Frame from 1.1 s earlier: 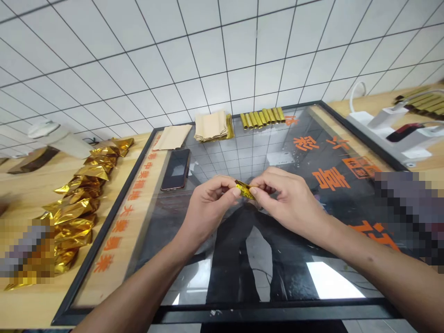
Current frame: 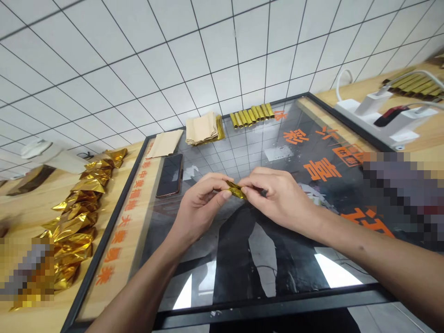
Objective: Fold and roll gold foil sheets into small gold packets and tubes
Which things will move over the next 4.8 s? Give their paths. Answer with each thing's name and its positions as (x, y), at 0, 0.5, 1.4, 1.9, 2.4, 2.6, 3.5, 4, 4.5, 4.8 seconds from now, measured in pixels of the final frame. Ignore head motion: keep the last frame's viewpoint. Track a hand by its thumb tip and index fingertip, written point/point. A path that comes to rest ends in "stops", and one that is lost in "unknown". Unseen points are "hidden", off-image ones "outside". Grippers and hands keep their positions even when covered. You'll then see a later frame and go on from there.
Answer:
left hand: (232, 193)/(234, 195) (234, 192)/(231, 197) (236, 192)/(231, 190) (235, 196)/(231, 192) (231, 193)/(229, 189) (227, 190)/(224, 186) (229, 186)/(227, 183) (225, 184)/(213, 179) (225, 184)/(218, 183) (229, 187)/(221, 187)
right hand: (249, 188)/(238, 193) (248, 190)/(239, 197) (244, 194)/(237, 199) (243, 196)/(238, 200) (240, 200)/(234, 194) (242, 198)/(232, 190) (243, 190)/(236, 188) stops

